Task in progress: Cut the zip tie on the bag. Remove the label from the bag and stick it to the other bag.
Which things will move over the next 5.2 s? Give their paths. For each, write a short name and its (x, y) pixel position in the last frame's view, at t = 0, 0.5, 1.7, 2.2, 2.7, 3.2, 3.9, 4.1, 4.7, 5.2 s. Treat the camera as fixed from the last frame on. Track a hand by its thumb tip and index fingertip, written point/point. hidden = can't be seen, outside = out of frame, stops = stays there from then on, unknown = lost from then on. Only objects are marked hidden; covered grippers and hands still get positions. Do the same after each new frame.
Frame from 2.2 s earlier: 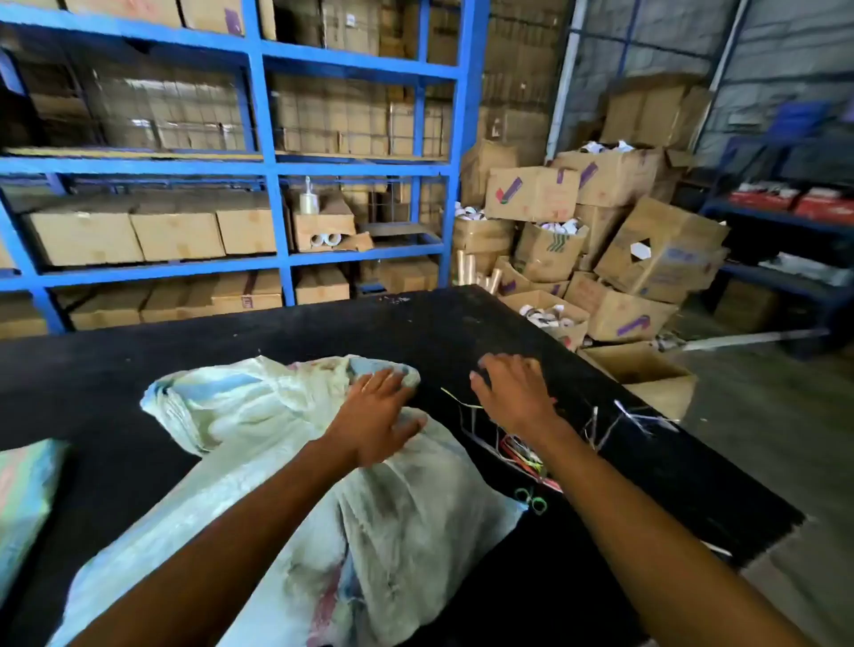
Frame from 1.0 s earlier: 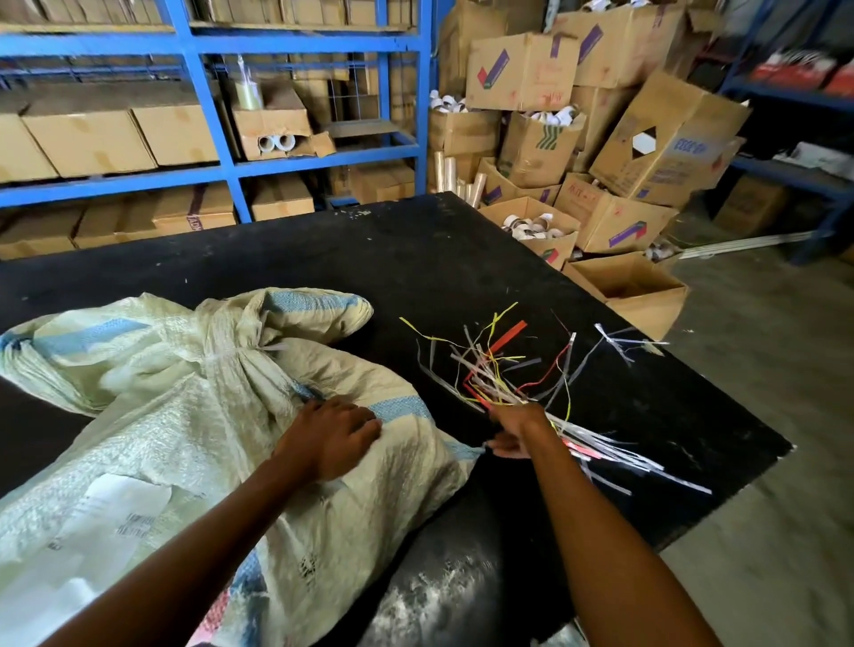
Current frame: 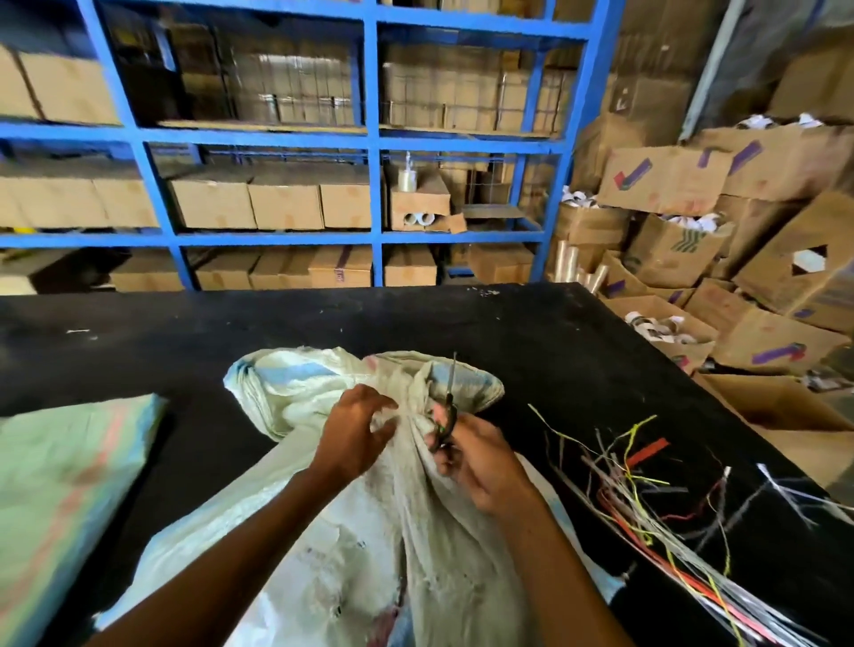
pale woven sack with pink and blue stripes: (374, 500) (386, 502) (365, 512) (350, 510) (351, 521) (360, 528) (345, 459) (341, 461) (386, 496) (422, 483)
green-handled scissors: (447, 408) (405, 466) (530, 459) (657, 566) hidden hidden hidden (653, 597) stops
white zip tie: hidden hidden hidden hidden hidden (428, 431) (642, 619) outside (630, 630) (630, 630)
left hand: (395, 417)/(393, 405) (405, 420)/(394, 403) (428, 418)/(406, 417) (442, 445)/(411, 429) (440, 446)/(406, 430) (464, 469)/(417, 422) (488, 453)/(459, 405) (490, 460)/(460, 411) (323, 477)/(329, 464) (254, 499)/(271, 476)
right hand: (431, 409)/(427, 420) (398, 464)/(408, 492) (510, 475)/(516, 480) (638, 586)/(649, 578) (524, 437)/(520, 433) (434, 434)/(432, 437) (670, 613)/(670, 619) outside (427, 462)/(425, 443) (327, 520)/(336, 516)

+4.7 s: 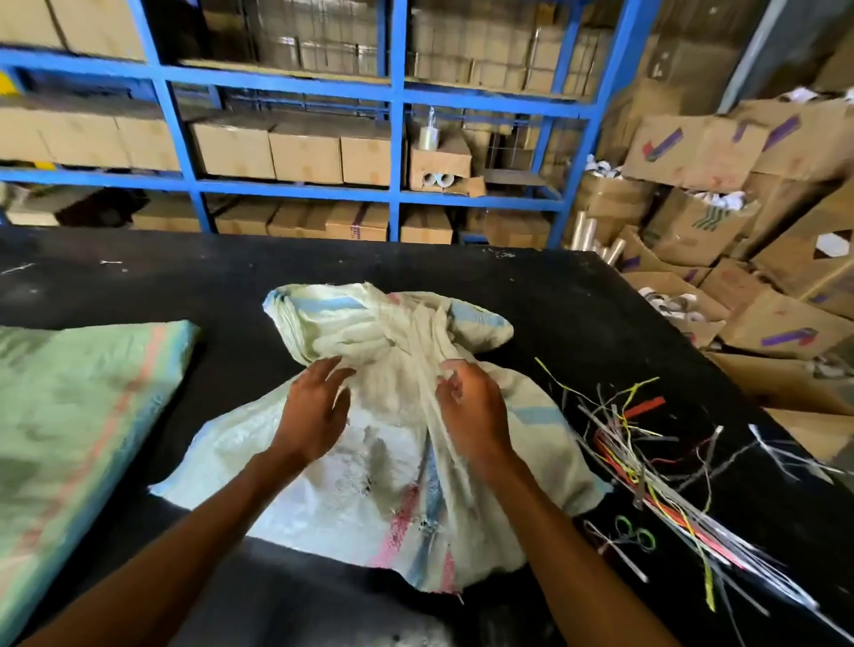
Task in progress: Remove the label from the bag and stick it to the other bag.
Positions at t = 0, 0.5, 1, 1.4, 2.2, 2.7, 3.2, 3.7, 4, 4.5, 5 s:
pale woven sack with pink and blue stripes: (394, 434) (419, 425) (428, 426) (434, 426) (428, 420) (391, 424) (411, 406) stops
white paper label: (354, 467) (354, 467) (269, 478) (254, 468) (226, 443) (315, 421) (89, 431) outside outside outside outside
left hand: (348, 390)/(352, 382) (284, 406)/(300, 389) (322, 393)/(310, 397) (311, 383)/(296, 397) (293, 396)/(285, 389) (257, 399)/(233, 384) (94, 441)/(90, 429) outside outside outside outside
right hand: (442, 381)/(441, 367) (348, 429)/(356, 428) (345, 439)/(344, 442) (324, 423)/(329, 421) (282, 405)/(284, 412) (379, 352)/(375, 356) (155, 371)/(154, 370) outside outside outside outside

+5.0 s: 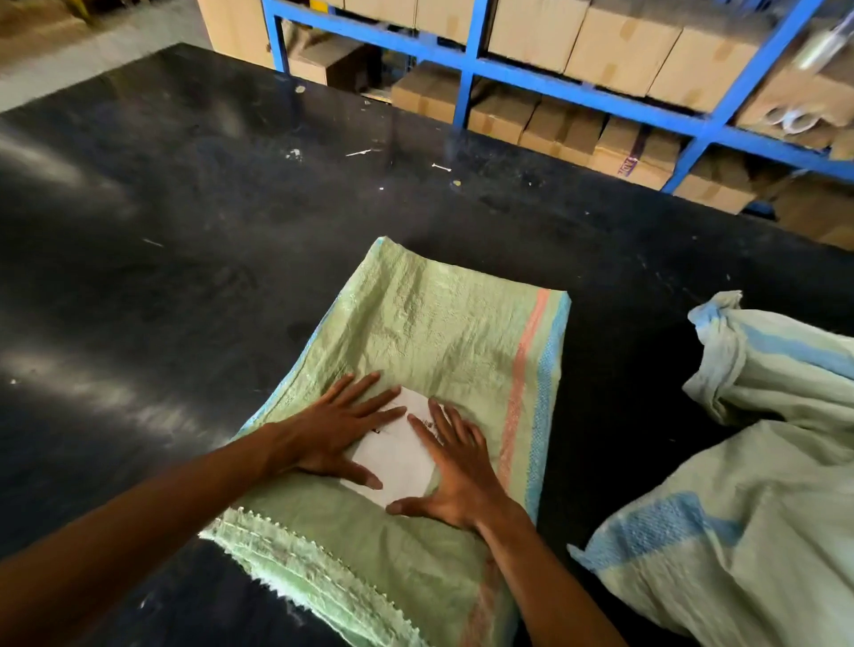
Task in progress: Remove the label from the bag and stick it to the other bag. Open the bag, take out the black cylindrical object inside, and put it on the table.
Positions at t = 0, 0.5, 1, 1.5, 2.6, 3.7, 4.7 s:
pale woven sack with pink and blue stripes: (754, 487) (754, 487) (754, 487) (754, 487) (782, 354) (809, 516) (775, 473)
white paper label: (396, 451) (396, 448) (401, 458) (427, 459) stops
left hand: (381, 480)/(406, 401) (380, 482)/(388, 401) (385, 500)/(399, 423) (593, 428)/(599, 377) outside outside (798, 454)/outside
right hand: (387, 507)/(411, 408) (387, 502)/(426, 399) (391, 521)/(432, 419) (681, 390)/(688, 358) outside outside outside

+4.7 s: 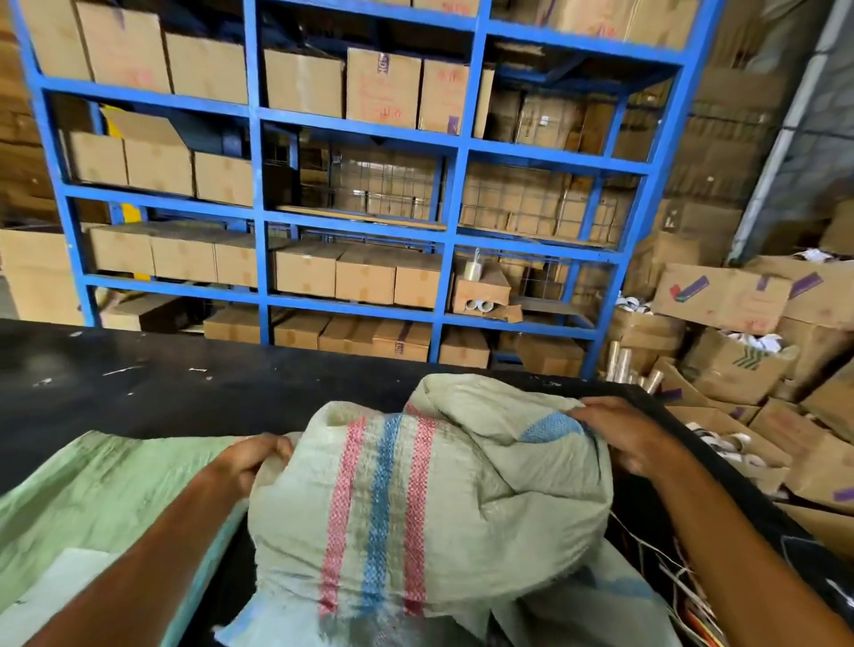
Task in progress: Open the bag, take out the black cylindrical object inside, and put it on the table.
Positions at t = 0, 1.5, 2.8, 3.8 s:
pale woven sack with pink and blue stripes: (434, 520) (494, 509) (464, 482) (467, 520)
left hand: (290, 464)/(300, 460) (316, 411)/(327, 416) (332, 372)/(335, 373) (330, 398)/(334, 399)
right hand: (557, 418)/(556, 420) (713, 439)/(721, 438) (728, 395)/(711, 397) (739, 429)/(739, 418)

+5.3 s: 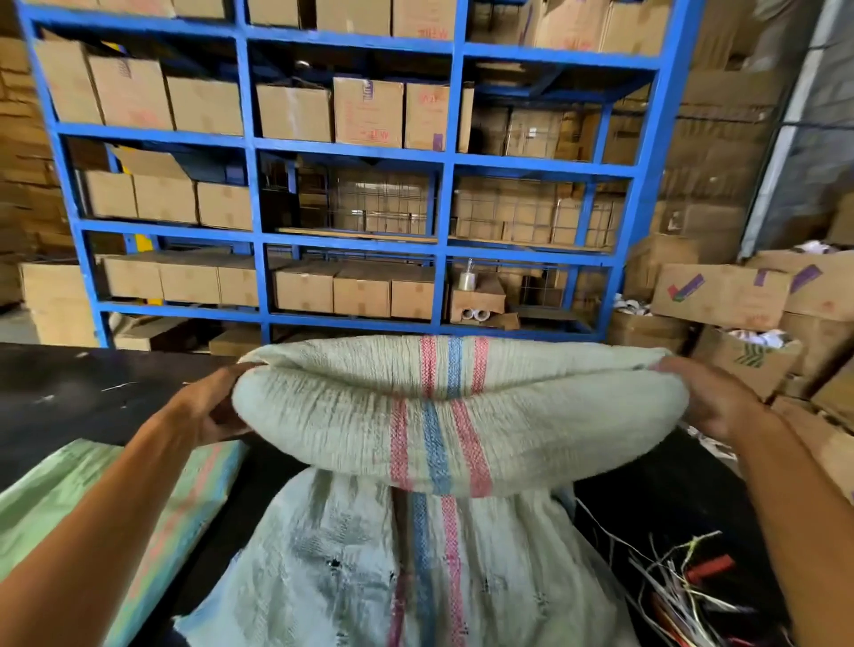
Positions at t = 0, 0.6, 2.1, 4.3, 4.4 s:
pale woven sack with pink and blue stripes: (440, 494) (443, 491) (435, 505) hidden (434, 537)
left hand: (260, 370)/(267, 380) (237, 376)/(258, 375) (282, 413)/(297, 414) unknown
right hand: (651, 360)/(638, 363) (676, 365)/(666, 369) (581, 385)/(568, 388) unknown

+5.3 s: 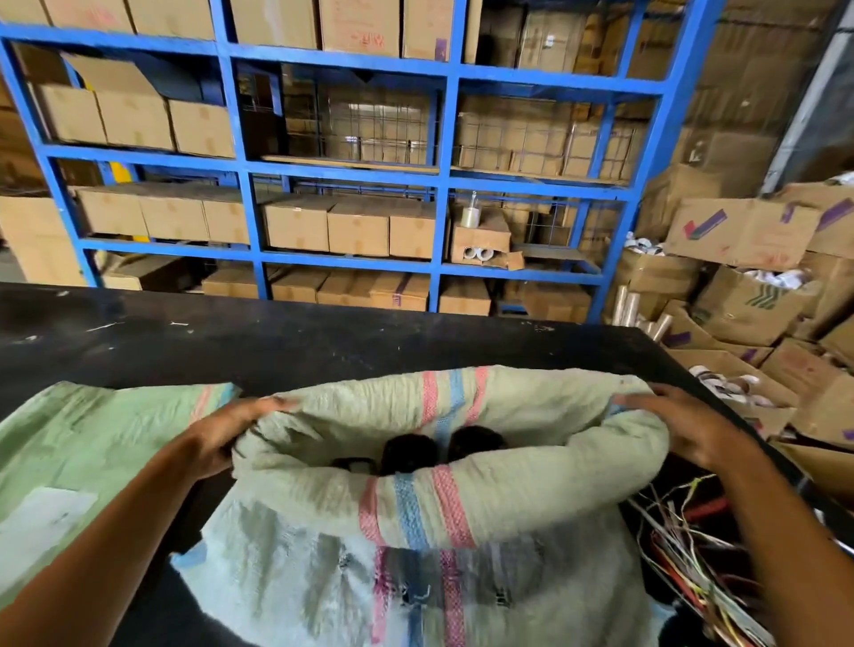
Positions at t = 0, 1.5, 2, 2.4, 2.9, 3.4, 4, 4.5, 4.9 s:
pale woven sack with pink and blue stripes: (434, 514) hidden (414, 496) (416, 500) (418, 505) (411, 501) (408, 505) (417, 424) (416, 443)

